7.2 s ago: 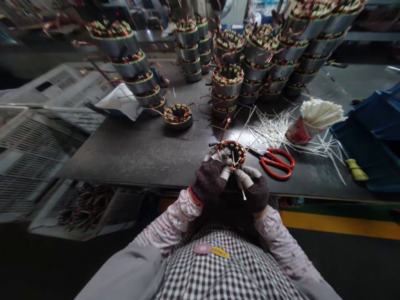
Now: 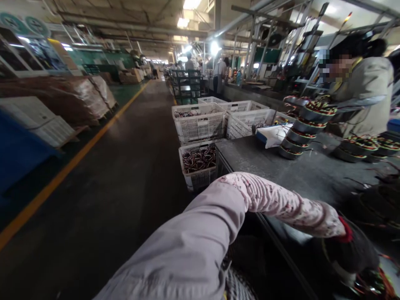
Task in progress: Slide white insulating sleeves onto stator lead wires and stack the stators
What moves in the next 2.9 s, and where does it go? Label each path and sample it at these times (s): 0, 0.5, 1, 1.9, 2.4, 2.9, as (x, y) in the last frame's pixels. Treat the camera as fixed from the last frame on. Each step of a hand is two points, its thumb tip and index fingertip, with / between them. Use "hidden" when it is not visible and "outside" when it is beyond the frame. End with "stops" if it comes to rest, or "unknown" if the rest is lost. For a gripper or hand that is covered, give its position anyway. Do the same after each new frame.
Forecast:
copper-wound stator: hidden (345, 248) (356, 262) (367, 269) (365, 272) (359, 270)

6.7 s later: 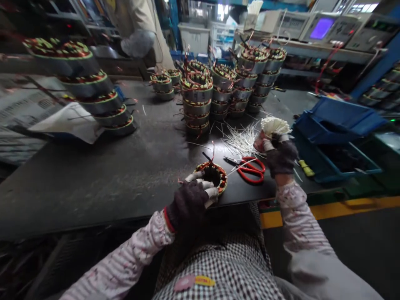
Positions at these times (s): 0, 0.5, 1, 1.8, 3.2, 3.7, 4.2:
copper-wound stator: (210, 179) (215, 170) (209, 173) (210, 171) (210, 171) (206, 174) (212, 173)
thin white sleeve: hidden hidden (235, 191) (221, 183) hidden hidden hidden
left hand: (213, 194)/(218, 194) (224, 184)/(224, 180) (212, 179)/(216, 175) (216, 177)/(214, 174) (218, 185)/(221, 182) (215, 185)/(217, 175) (201, 184)/(210, 185)

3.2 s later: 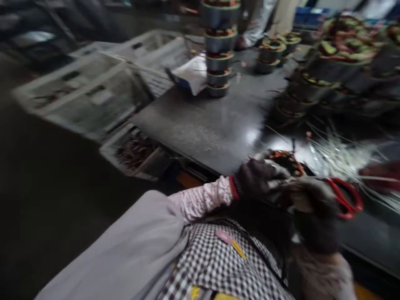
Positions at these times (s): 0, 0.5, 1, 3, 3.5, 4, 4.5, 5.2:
copper-wound stator: (284, 167) (279, 167) (283, 170) (275, 166) (277, 166) (273, 166) (277, 164) (278, 165)
thin white sleeve: hidden hidden hidden (281, 197) (284, 184) (281, 181) (287, 175) (289, 178)
left hand: (286, 184)/(292, 184) (283, 183)/(292, 175) (267, 172)/(275, 179) (272, 174)/(274, 165) (277, 173)/(276, 164) (271, 175)/(277, 165) (277, 177)/(279, 176) (277, 179)/(280, 178)
right hand: (293, 194)/(291, 192) (322, 162)/(311, 163) (278, 174)/(296, 159) (283, 218)/(281, 217) (290, 191)/(289, 191) (280, 198)/(276, 194) (283, 182)/(277, 181) (295, 187)/(292, 191)

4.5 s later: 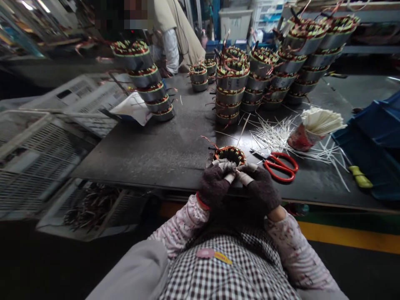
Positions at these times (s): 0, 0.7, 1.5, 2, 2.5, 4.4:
copper-wound stator: (229, 160) (228, 161) (231, 165) (234, 164) (235, 166) hidden
red-handled scissors: (277, 165) (277, 165) (282, 179) (285, 189) (276, 186) (269, 159)
thin white sleeve: (243, 130) (244, 130) (250, 135) (252, 132) hidden hidden
left hand: (233, 171)/(235, 169) (234, 173)/(236, 171) (237, 174)/(234, 173) (231, 177)/(227, 165) (230, 179)/(228, 166) unknown
right hand: (236, 173)/(234, 174) (242, 174)/(244, 178) unknown

